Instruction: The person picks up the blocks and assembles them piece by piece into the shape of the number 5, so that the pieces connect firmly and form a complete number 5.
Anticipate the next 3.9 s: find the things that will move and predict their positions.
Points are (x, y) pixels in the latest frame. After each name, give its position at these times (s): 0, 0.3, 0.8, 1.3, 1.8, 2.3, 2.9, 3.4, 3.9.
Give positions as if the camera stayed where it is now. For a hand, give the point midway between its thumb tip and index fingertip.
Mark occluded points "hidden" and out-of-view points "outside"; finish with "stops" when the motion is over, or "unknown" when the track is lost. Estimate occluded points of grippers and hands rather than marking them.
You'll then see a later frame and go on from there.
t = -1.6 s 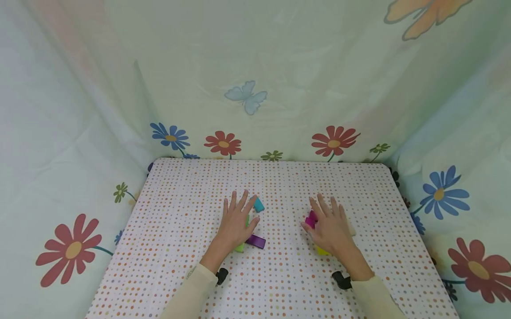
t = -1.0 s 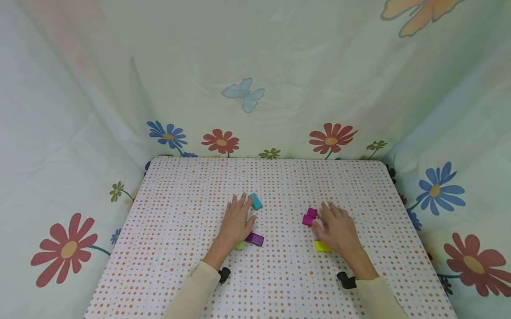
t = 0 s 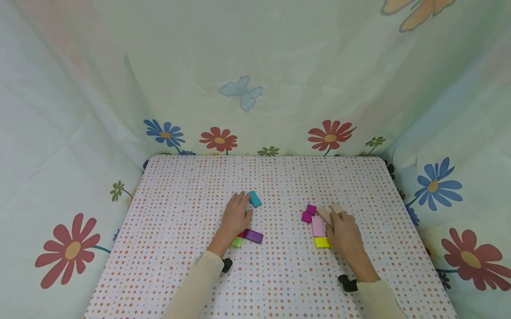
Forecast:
teal block: (255, 198) (255, 198) (255, 199) (256, 202) (258, 206) stops
long plain wooden block: (325, 215) (326, 216) (328, 217) (329, 217) (312, 212) (289, 216) (281, 215) (281, 215) (280, 210)
left hand: (261, 202) (262, 200) (265, 200) (265, 203) (268, 207) stops
right hand: (341, 220) (341, 221) (344, 223) (344, 221) (328, 216) (305, 219) (297, 217) (301, 220) (301, 215)

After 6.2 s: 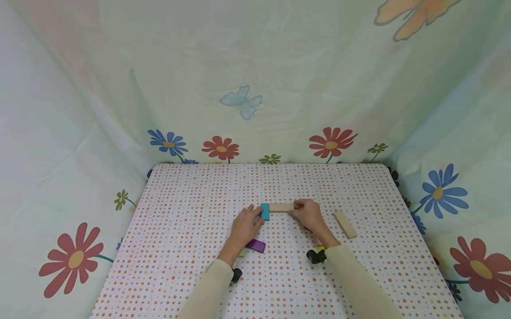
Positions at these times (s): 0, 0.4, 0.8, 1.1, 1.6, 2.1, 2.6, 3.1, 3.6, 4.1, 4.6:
long plain wooden block: (345, 223) (345, 223) (345, 223) (345, 223) (344, 223) (345, 225) (346, 224) (346, 224) (339, 223) (314, 228) (297, 235)
green rectangular block: hidden (245, 224) (245, 224) (245, 224) (243, 225) (243, 226) (243, 224) (245, 219) (255, 224) (262, 229) (264, 229)
left hand: (274, 214) (266, 213) (257, 217) (253, 219) (253, 231) (254, 234) (254, 232) (255, 225) (263, 229) (271, 231) (273, 233)
right hand: (304, 207) (324, 203) (352, 211) (362, 219) (362, 229) (362, 234) (363, 233) (364, 233) (357, 231) (333, 234) (316, 239)

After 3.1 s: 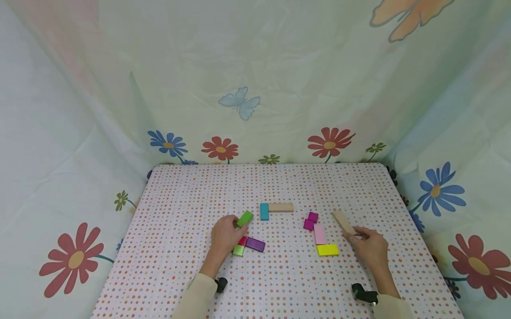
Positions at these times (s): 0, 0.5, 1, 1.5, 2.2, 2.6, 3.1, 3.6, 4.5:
long plain wooden block: (344, 222) (337, 221) (313, 227) (296, 233) (293, 234) (293, 234) (288, 233) (285, 230) (283, 228)
green rectangular block: (244, 219) (254, 224) (262, 228) stops
left hand: (254, 224) (263, 229) (270, 231) (272, 232) (272, 234) (270, 232) (277, 233) stops
right hand: (363, 232) (355, 230) (332, 233) (315, 238) (311, 240) (315, 240) (311, 234) (307, 230) (306, 226)

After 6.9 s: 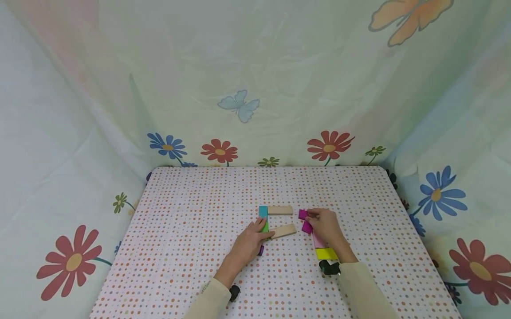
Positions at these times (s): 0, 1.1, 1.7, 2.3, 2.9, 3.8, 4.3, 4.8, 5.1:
right hand: (318, 214) (312, 209) (321, 222) (318, 227) (314, 227) (314, 225) (326, 226) (332, 236) (332, 237)

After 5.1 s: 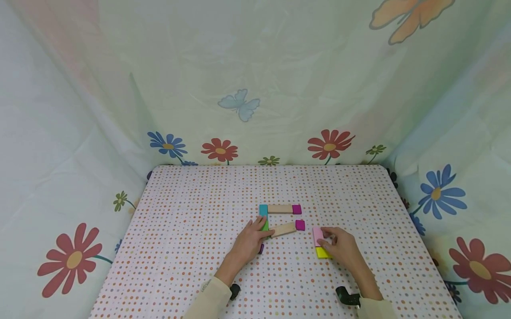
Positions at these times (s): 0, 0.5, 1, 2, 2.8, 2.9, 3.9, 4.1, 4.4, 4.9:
light pink block: (318, 237) (315, 236) (308, 242) (306, 244) (303, 241) stops
right hand: (332, 235) (329, 236) (321, 241) (318, 251) (314, 249) (314, 248) (313, 246) (314, 246) (314, 246) (336, 246)

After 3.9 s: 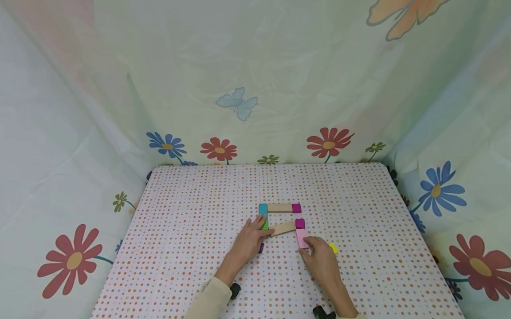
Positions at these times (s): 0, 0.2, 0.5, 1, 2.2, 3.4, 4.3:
yellow block: (334, 248) (334, 248) (334, 248) (327, 250) (323, 252) (305, 264) (305, 260)
right hand: (313, 245) (314, 245) (314, 244) (336, 244) (336, 254) (317, 266) (316, 260)

